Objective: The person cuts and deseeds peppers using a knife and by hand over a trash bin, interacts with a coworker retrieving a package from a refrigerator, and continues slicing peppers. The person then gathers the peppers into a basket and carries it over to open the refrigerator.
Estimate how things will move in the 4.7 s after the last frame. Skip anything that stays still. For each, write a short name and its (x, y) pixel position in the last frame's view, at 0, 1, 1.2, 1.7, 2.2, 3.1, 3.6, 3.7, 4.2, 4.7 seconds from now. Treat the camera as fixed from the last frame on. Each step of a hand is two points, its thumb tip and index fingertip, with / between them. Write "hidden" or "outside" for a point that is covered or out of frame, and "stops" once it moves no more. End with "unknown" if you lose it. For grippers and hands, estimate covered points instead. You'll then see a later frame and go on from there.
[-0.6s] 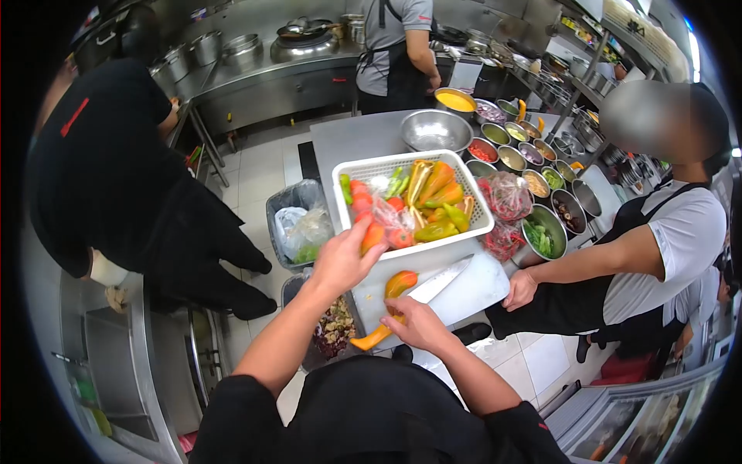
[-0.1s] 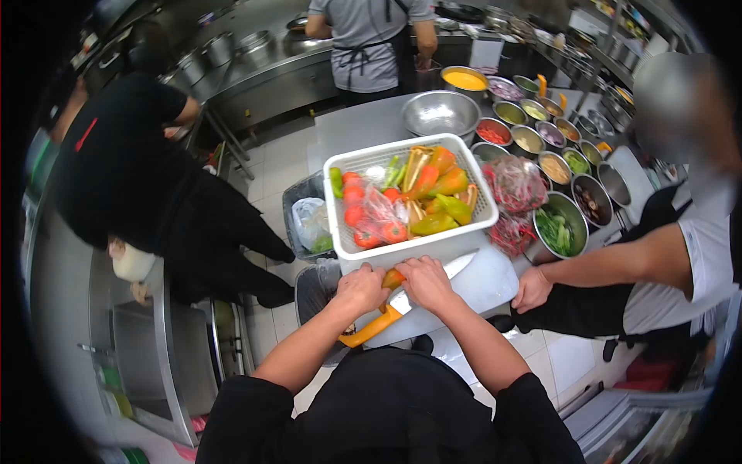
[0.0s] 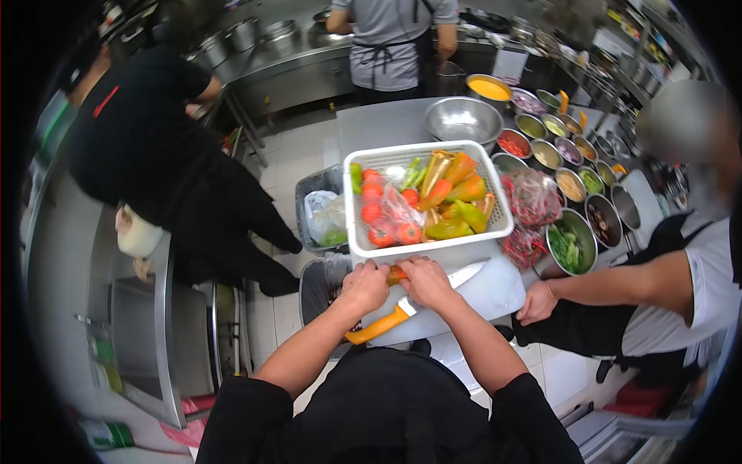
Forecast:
orange pepper half: (395, 275) (299, 321) (286, 315) (280, 325) (288, 305) (381, 245) (444, 202) stops
clear plastic bag of red chilies: (531, 197) (531, 197) (531, 197) (531, 197) (531, 197) (531, 197) (523, 192) (530, 187) (533, 173) (401, 197)
left hand: (384, 285)/(384, 271) (293, 291)/(311, 309) (276, 290)/(293, 307) (270, 297)/(289, 319) (284, 301)/(294, 302) (472, 222)/(471, 190) (427, 247)/(421, 224) (423, 247)/(419, 225) (423, 242)/(417, 224) (366, 184)/(347, 167)
right hand: (404, 280)/(400, 266) (303, 299)/(308, 293) (291, 293)/(296, 283) (283, 306)/(290, 300) (306, 296)/(308, 285) (481, 297)/(488, 290) (548, 181)/(554, 174) (559, 168)/(558, 168) (578, 153)/(565, 148) (426, 197)/(438, 181)

